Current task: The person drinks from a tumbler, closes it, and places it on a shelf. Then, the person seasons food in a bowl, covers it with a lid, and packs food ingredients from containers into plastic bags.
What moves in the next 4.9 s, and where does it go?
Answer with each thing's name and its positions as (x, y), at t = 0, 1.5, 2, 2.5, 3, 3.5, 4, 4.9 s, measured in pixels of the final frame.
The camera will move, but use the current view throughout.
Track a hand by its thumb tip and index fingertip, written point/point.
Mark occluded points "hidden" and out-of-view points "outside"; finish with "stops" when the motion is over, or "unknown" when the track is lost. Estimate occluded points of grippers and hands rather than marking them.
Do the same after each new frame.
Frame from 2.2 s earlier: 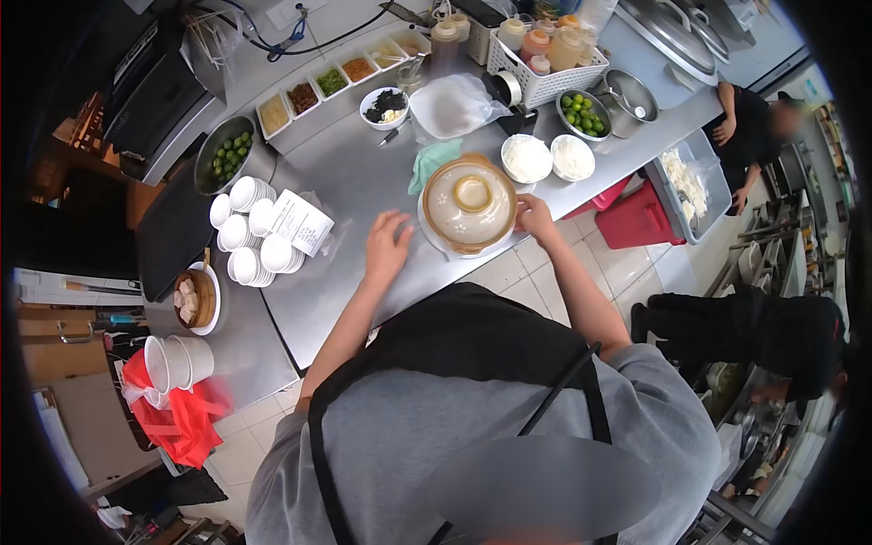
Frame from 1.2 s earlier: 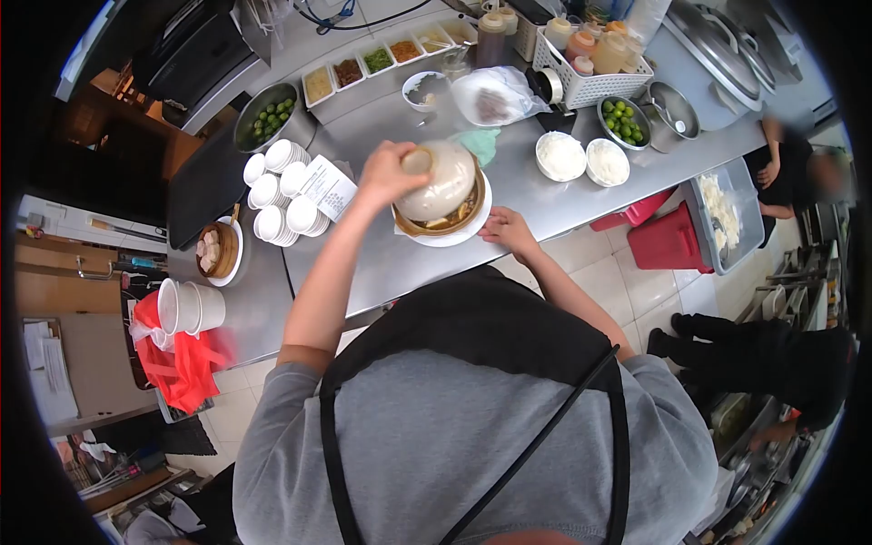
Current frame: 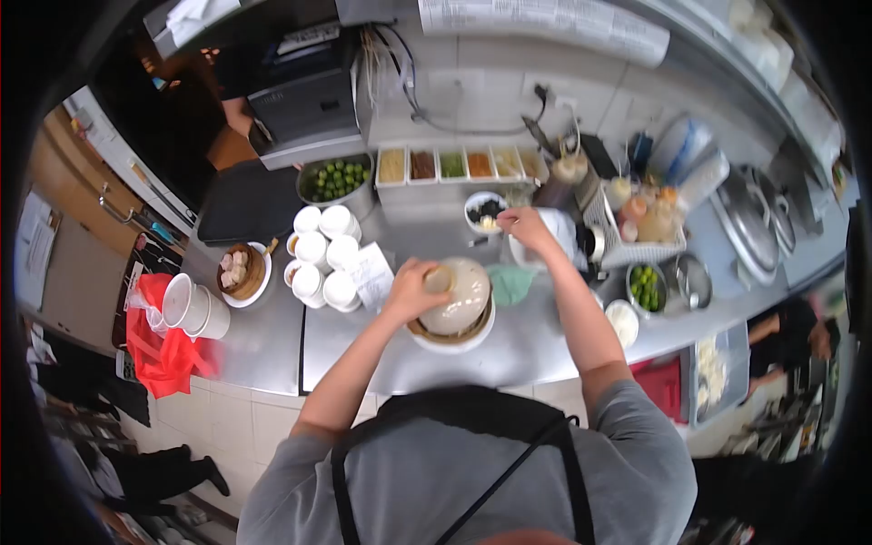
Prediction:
glazed clay pot lid: (452, 294) (354, 322) (359, 324) (373, 320) (371, 317) (375, 317) (377, 315) (384, 313)
white long-handled spoon: hidden hidden hidden hidden hidden hidden (506, 163) (491, 268)
left hand: (447, 295)/(435, 267) (321, 336)/(342, 313) (327, 339)/(350, 319) (339, 329)/(366, 311) (341, 324)/(365, 309) (346, 328)/(370, 312) (346, 325)/(371, 308) (356, 326)/(379, 310)
right hand: (498, 222)/(499, 219) (458, 151)/(456, 148) (451, 283)/(449, 278) (451, 291)/(440, 286) (506, 155)/(507, 155) (513, 157)/(514, 158) (523, 172)/(520, 169) (506, 287)/(503, 279)

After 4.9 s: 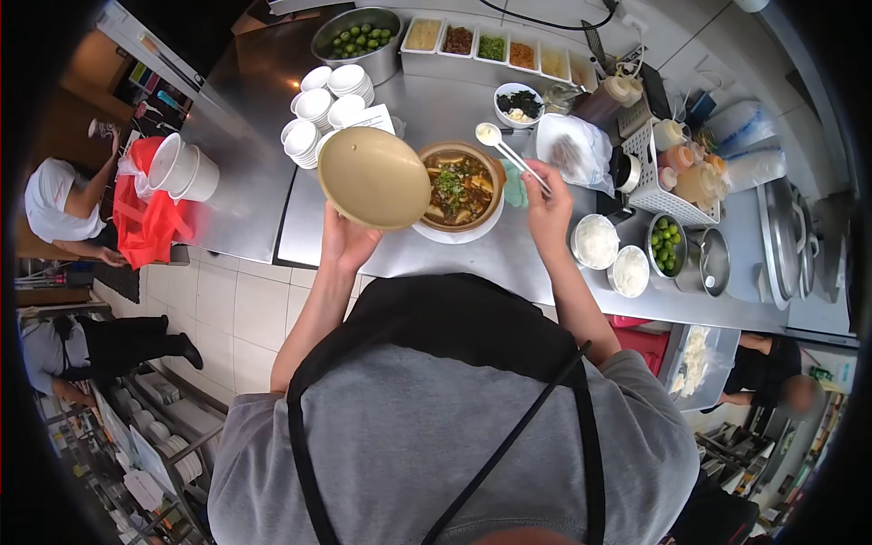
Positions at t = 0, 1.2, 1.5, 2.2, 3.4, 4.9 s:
glazed clay pot lid: (373, 177) (369, 177) (358, 176) (377, 175) (384, 178) (460, 186)
white long-handled spoon: (511, 154) (564, 64) hidden hidden hidden hidden
squeeze bottle of dark sauce: (608, 101) (608, 101) (612, 98) (641, 118) (597, 135) (607, 101)
left hand: (336, 186)/(368, 174) (329, 183)/(364, 169) (319, 183)/(353, 168) (335, 180)/(371, 169) (343, 179)/(380, 166) (463, 192)/(454, 157)
right hand: (523, 180)/(522, 171) (572, 85)/(570, 72) (615, 76)/(639, 83) (638, 98)/(666, 86) (587, 136)/(611, 101) (525, 179)/(520, 174)

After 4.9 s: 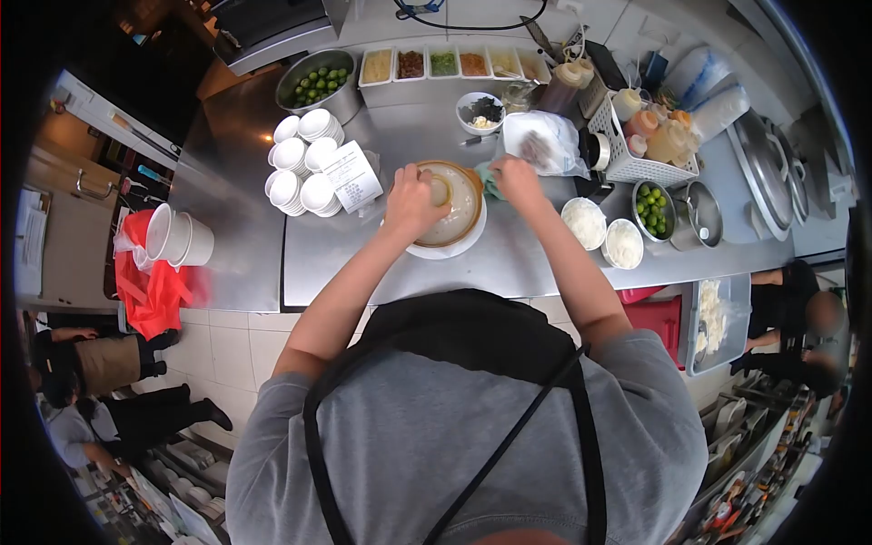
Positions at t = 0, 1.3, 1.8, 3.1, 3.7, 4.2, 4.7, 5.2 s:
glazed clay pot lid: (440, 202) (454, 190) stops
green cloth: (490, 181) (526, 235) (507, 259) (538, 249) stops
white rectangular container of yellow shreds: (376, 65) (376, 65) (376, 65) (376, 65) (372, 65) (375, 67) (381, 72) (372, 118)
left hand: (443, 206)/(428, 175) (422, 224)/(405, 191) (375, 223)/(380, 225) (378, 250)/(382, 253) (333, 250)/(340, 255) unknown
right hand: (501, 181)/(495, 177) (505, 244)/(501, 226) (514, 255)/(511, 247) (460, 98)/(456, 94) (378, 83)/(381, 81) (382, 79)/(382, 77) (398, 98)/(394, 96) (387, 142)/(385, 141)

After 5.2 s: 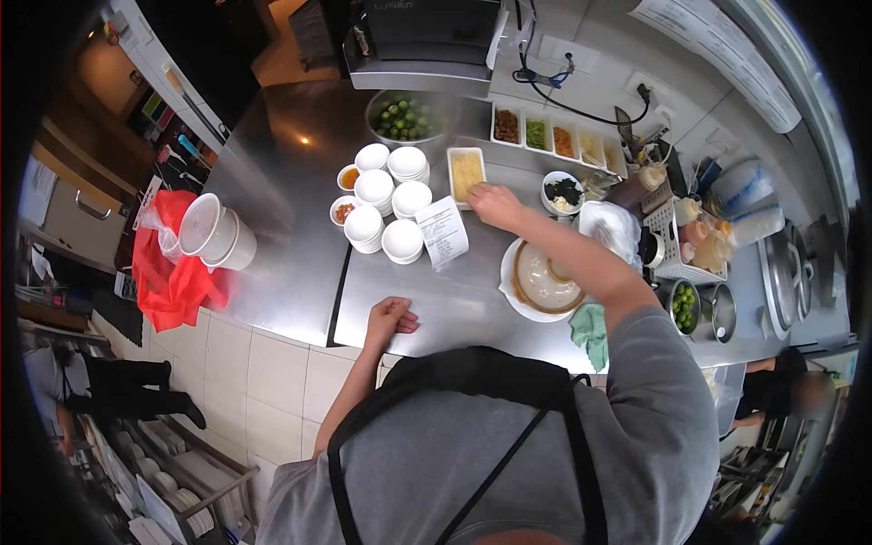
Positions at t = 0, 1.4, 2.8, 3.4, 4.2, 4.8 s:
clear plastic bag: hidden hidden (810, 200) (613, 257) (526, 291) (489, 293)
left hand: (405, 301)/(409, 304) (415, 306)/(415, 308) (530, 293)/(522, 286) (572, 303)/(590, 279) (502, 285)/(505, 281) (462, 287)/(460, 263)
right hand: (480, 205)/(478, 204) (563, 206)/(566, 208) (810, 202)/(813, 202) (697, 275)/(684, 261) (558, 286)/(554, 267) (516, 282)/(507, 278)

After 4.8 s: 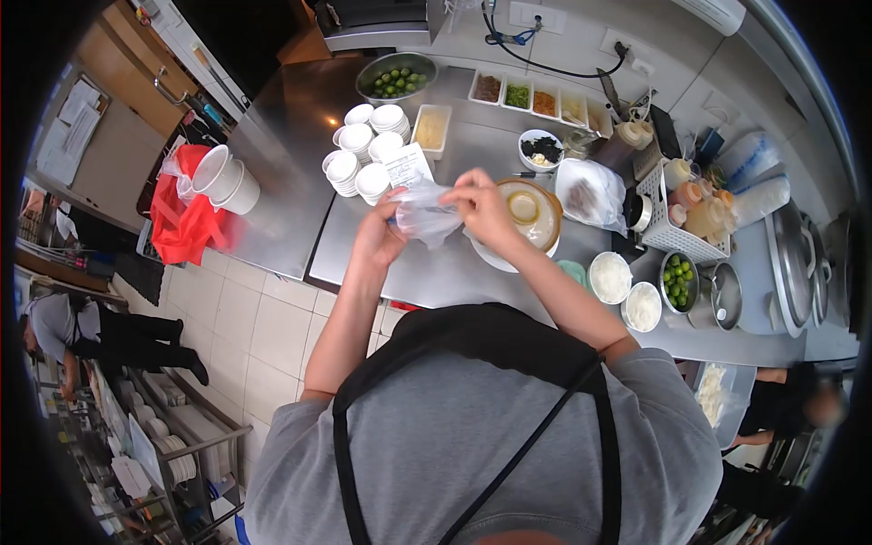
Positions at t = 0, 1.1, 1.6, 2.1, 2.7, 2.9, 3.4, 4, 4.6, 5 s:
white rectangular container of brown bits: (486, 89) (487, 84) (479, 87) (465, 155) (446, 156) (436, 175) (435, 189) (416, 216) (407, 208) (408, 185)
clear plastic bag: (428, 214) (406, 247) (391, 243) (400, 246) (432, 229) (439, 230) (443, 237) (431, 260) (433, 246) (435, 226)
left hand: (400, 205)/(402, 185) (402, 265)/(390, 241) (395, 265)/(376, 234) (406, 267)/(386, 235) (412, 233)/(419, 214) (429, 226)/(427, 211) (422, 232)/(422, 224) (427, 248)/(419, 232) (417, 234)/(409, 219) (413, 221)/(400, 208)
right hand: (457, 206)/(446, 201) (485, 97)/(485, 96) (490, 94)/(485, 88) (477, 156)/(489, 148) (465, 152)/(461, 154) (451, 170)/(449, 170) (448, 187)/(449, 180) (434, 223)/(435, 211) (432, 216)/(410, 179) (432, 194)/(412, 152)

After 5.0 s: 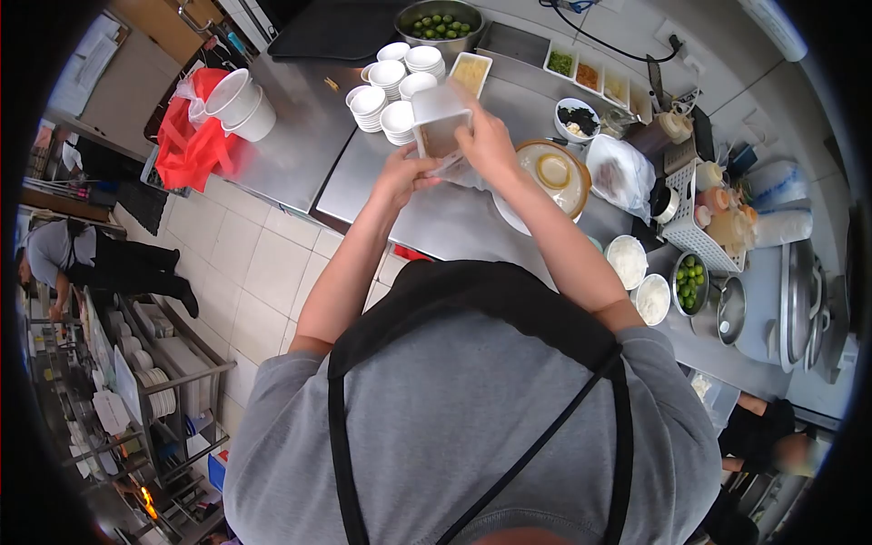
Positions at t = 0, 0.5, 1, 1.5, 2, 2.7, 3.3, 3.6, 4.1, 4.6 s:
white rectangular container of brown bits: (443, 123) (446, 122) (447, 121) (450, 120) (455, 118) (487, 110) (451, 214) stops
clear plastic bag: (461, 173) (465, 176) (454, 182) (458, 181) (462, 175) (463, 167) (463, 142) (460, 143) (474, 140) (477, 147)
left hand: (438, 163)/(425, 148) (444, 158)/(425, 147) (435, 153)/(424, 141) (439, 154)/(425, 142) (443, 153)/(428, 139) (440, 154)/(429, 145) (432, 125)/(432, 129) (432, 132)/(430, 134) (461, 124)/(467, 118) (466, 128)/(461, 124)
right hand: (467, 136)/(452, 89) (471, 132)/(462, 94) (469, 129)/(466, 95) (473, 128)/(460, 94) (477, 131)/(458, 98) (512, 112)/(522, 83) (465, 183)/(466, 179) (473, 174)/(484, 166) (507, 130)/(502, 114) (495, 124)/(506, 117)

